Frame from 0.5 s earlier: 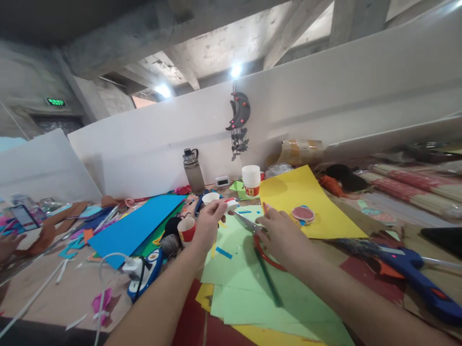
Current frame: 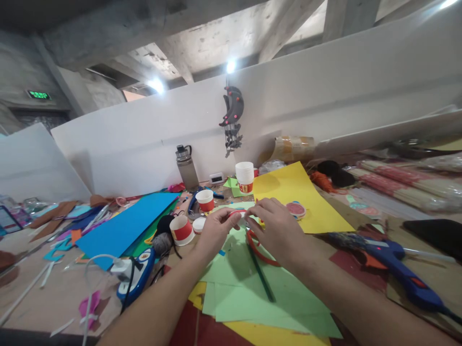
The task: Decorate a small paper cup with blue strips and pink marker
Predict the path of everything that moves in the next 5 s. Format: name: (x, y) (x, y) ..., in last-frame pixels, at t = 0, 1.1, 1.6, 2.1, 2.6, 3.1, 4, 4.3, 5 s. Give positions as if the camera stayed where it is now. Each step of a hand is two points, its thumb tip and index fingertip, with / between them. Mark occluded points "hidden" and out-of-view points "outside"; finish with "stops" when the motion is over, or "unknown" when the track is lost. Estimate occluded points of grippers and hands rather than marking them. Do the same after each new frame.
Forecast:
red-handled scissors: (255, 243) (255, 243) (254, 237) (253, 211) (254, 220) (254, 221) (246, 233) stops
small cut-down paper cup: (239, 216) (225, 213) (209, 203) (208, 201) (206, 202) (207, 203) (208, 199) stops
left hand: (242, 213)/(244, 217) (229, 213)/(231, 208) (211, 201)/(211, 194) (209, 200)/(209, 194) (207, 201)/(208, 192) (208, 202)/(207, 191) (209, 198)/(207, 193) (206, 195)/(208, 196) (213, 202)/(205, 188)
right hand: (248, 214)/(248, 218) (255, 204)/(254, 208) (264, 240)/(258, 230) (260, 218)/(247, 197) (261, 221)/(251, 205) (263, 224)/(250, 208) (239, 233)/(236, 226) stops

